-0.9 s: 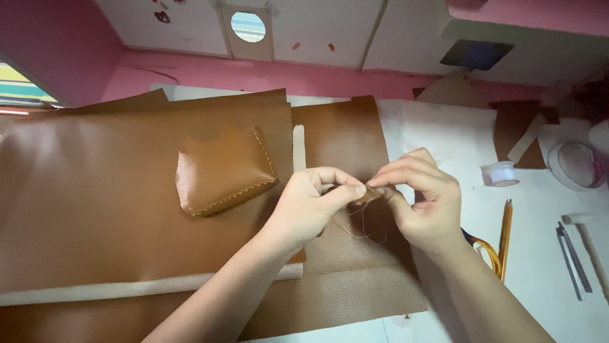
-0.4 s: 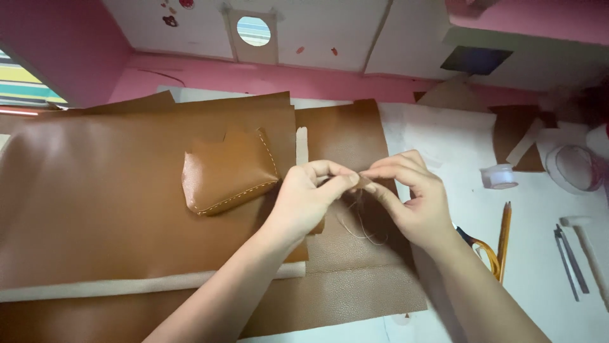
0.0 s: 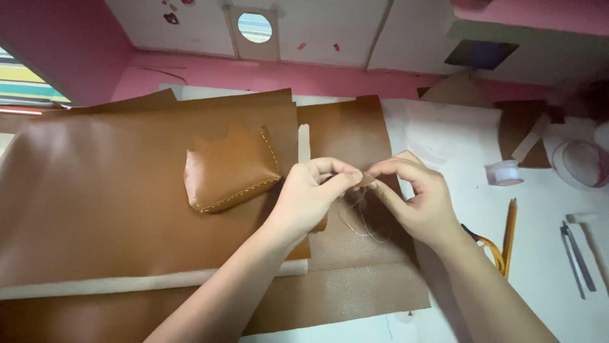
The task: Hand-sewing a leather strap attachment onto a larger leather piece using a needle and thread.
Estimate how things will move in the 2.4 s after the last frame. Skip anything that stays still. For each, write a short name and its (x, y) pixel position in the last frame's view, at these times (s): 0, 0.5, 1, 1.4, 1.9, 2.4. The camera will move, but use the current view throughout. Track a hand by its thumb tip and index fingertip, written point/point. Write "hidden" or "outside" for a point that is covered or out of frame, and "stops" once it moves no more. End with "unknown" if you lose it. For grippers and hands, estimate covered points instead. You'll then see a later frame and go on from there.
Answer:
left hand: (356, 181)/(362, 179) (355, 178)/(362, 178) (363, 185)/(369, 181) (363, 183)/(368, 181) (365, 183)/(370, 181) (366, 189)/(371, 186)
right hand: (371, 183)/(369, 174) (372, 179)/(369, 175) (377, 174)/(374, 178) (375, 175)/(369, 169) (379, 174)/(373, 179) (381, 175)/(374, 180)

